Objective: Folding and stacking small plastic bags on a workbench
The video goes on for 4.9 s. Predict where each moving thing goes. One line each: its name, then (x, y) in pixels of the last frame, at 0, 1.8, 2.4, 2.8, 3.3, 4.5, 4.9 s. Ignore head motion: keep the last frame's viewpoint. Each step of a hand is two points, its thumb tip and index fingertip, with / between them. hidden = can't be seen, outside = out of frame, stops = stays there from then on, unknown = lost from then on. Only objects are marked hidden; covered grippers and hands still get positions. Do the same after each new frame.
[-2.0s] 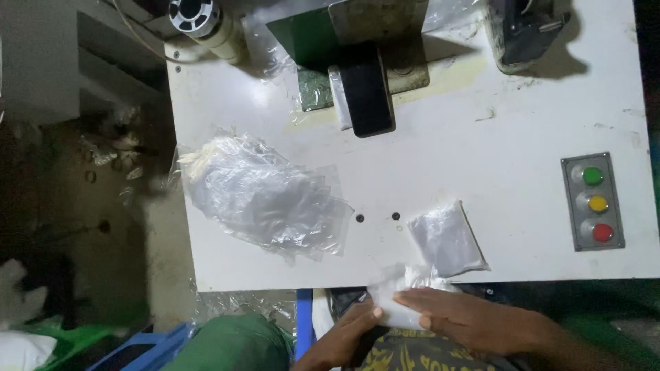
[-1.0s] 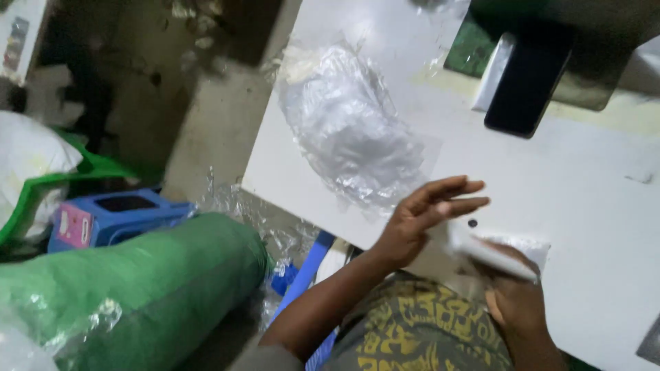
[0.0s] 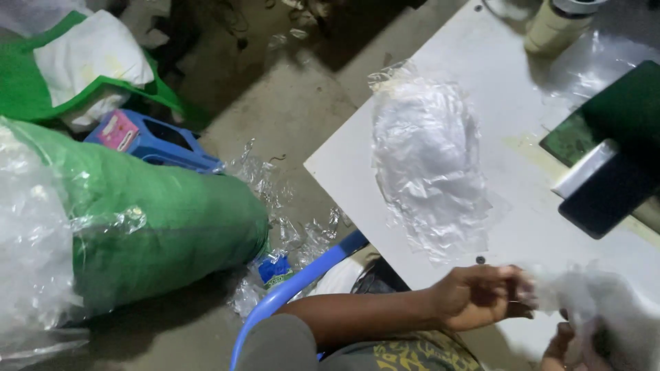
folded bundle of clear plastic bags: (608, 309) (529, 307) (524, 316) (505, 335) (551, 302) (577, 313) (597, 318)
single clear plastic bag: (557, 289) (529, 307) (524, 316) (505, 335) (551, 302) (577, 313) (597, 318)
left hand: (509, 274)/(528, 279) (503, 322)/(526, 291) (504, 310)/(531, 278) (508, 322)/(510, 315) (550, 304)/(571, 289) (556, 325)/(578, 332) (559, 327)/(593, 341)
right hand: (584, 327)/(588, 306) (482, 319)/(522, 297) (528, 317)/(553, 303) (505, 329)/(508, 325) (548, 311)/(556, 307) outside outside

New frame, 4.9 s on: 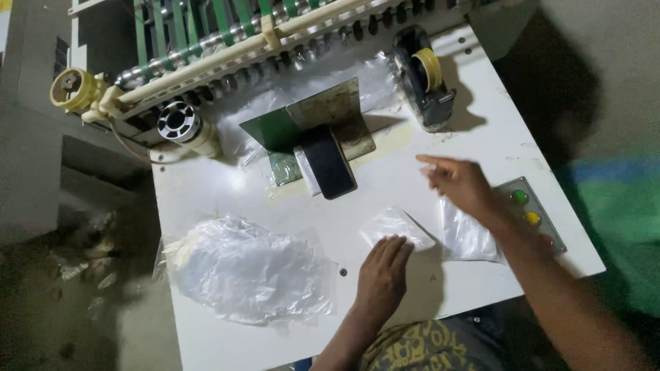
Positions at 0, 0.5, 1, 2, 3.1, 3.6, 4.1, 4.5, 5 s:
folded packet of plastic bags: (467, 233) (467, 233) (471, 223) outside hidden hidden hidden hidden hidden
folded bundle of clear plastic bags: (396, 231) (434, 249) (472, 225) outside hidden hidden hidden hidden hidden
stack of clear plastic bags: hidden hidden hidden hidden (253, 111) (246, 115) (261, 109) (192, 142) (337, 224)
stack of clear plastic bags: hidden hidden hidden hidden (347, 71) (355, 74) (360, 76) (396, 118) (425, 193)
single clear plastic bag: (396, 231) (434, 249) (472, 225) outside hidden hidden hidden hidden hidden
left hand: (397, 257)/(409, 244) (434, 260)/(441, 257) (467, 223)/(432, 205) (354, 216)/(350, 197) (233, 131)/(244, 137) (204, 146)/(236, 147) (255, 115)/(262, 124) (212, 149)/(201, 149) (336, 245)/(329, 243)
right hand: (426, 172)/(421, 165) (438, 261)/(451, 251) (478, 245)/(507, 225) outside (381, 62)/(366, 89) (388, 72)/(376, 90) (354, 85)/(359, 83) (401, 120)/(393, 115) (433, 259)/(415, 194)

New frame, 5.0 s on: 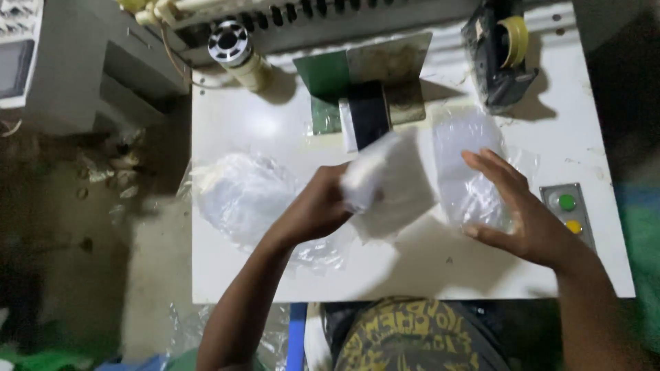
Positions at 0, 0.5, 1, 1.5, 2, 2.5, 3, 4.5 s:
stack of clear plastic bags: (379, 175) (420, 191) (423, 259) (405, 287) (399, 291) (404, 237) (436, 245) (394, 201)
single clear plastic bag: hidden hidden hidden hidden hidden hidden (315, 227) (393, 201)
left hand: (373, 196)/(366, 192) (374, 209)/(359, 195) (396, 256)/(388, 254) (381, 305)/(366, 328) (390, 294)/(392, 279) (379, 236)/(385, 226) (312, 224)/(298, 226) (423, 250)/(432, 242)
right hand: (467, 235)/(466, 165) (427, 194)/(433, 176) (424, 265)/(420, 260) (446, 285)/(442, 246) (423, 292)/(402, 289) (425, 251)/(430, 235) (446, 259)/(437, 232) (432, 224)/(431, 231)

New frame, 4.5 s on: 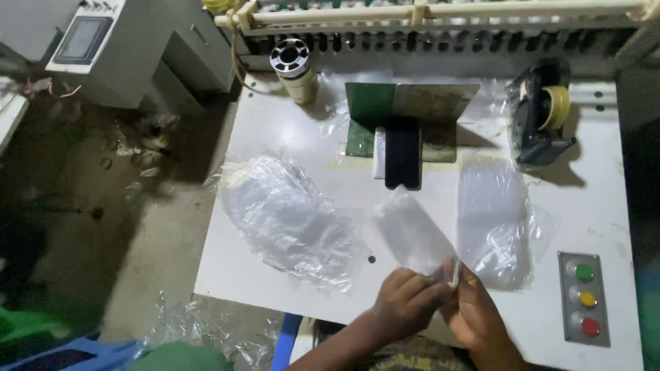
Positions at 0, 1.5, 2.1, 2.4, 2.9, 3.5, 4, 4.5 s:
stack of clear plastic bags: (415, 235) (413, 275) (413, 292) (417, 304) (416, 305) (431, 256) (438, 251) (456, 292)
single clear plastic bag: (415, 235) (413, 275) (413, 292) (417, 304) (416, 305) (431, 256) (438, 251) (456, 292)
left hand: (436, 289)/(446, 283) (408, 270)/(391, 231) (412, 277)/(405, 270) (416, 287)/(411, 285) (413, 280)/(413, 273) (421, 270)/(440, 261) (429, 268)/(448, 263) (457, 286)/(466, 282)
right hand: (447, 266)/(444, 273) (428, 268)/(419, 246) (420, 285)/(418, 274) (427, 295)/(425, 291) (422, 283)/(424, 283) (569, 116)/(551, 138) (544, 176)/(539, 179) (468, 292)/(480, 290)

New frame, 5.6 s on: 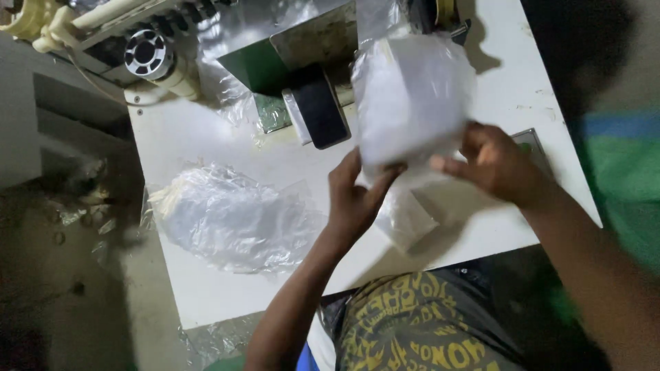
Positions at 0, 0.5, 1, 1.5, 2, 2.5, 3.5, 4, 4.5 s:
stack of clear plastic bags: (412, 101) (408, 275) (390, 291) (409, 203) (376, 244) (389, 208) (378, 197) (372, 193) (399, 209)
single clear plastic bag: hidden hidden hidden hidden hidden (274, 240) (315, 223) (361, 204) (387, 220)
left hand: (402, 171)/(383, 153) (373, 291)/(360, 315) (363, 304)/(359, 271) (351, 242)/(333, 210) (268, 229)/(272, 222) (284, 240)/(291, 231) (371, 227)/(374, 210) (396, 218)/(380, 191) (386, 238)/(364, 204)
right hand: (429, 169)/(430, 139) (446, 279)/(431, 268) (408, 278)/(388, 278) (408, 214)/(409, 205) (376, 261)/(364, 237) (384, 222)/(379, 216) unknown

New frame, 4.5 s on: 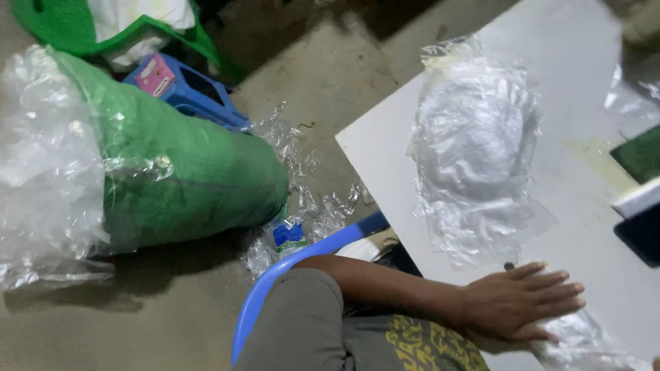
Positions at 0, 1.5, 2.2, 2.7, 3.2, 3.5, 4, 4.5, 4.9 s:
stack of clear plastic bags: (577, 338) (527, 356) (579, 341) (622, 329) (618, 339) outside outside outside hidden
single clear plastic bag: (577, 338) (527, 356) (579, 341) (622, 329) (618, 339) outside outside outside hidden
left hand: (548, 337)/(582, 302) (536, 341)/(565, 334) (573, 292)/(625, 315) (576, 321)/(618, 344) (596, 368)/outside outside outside outside outside/(657, 117)

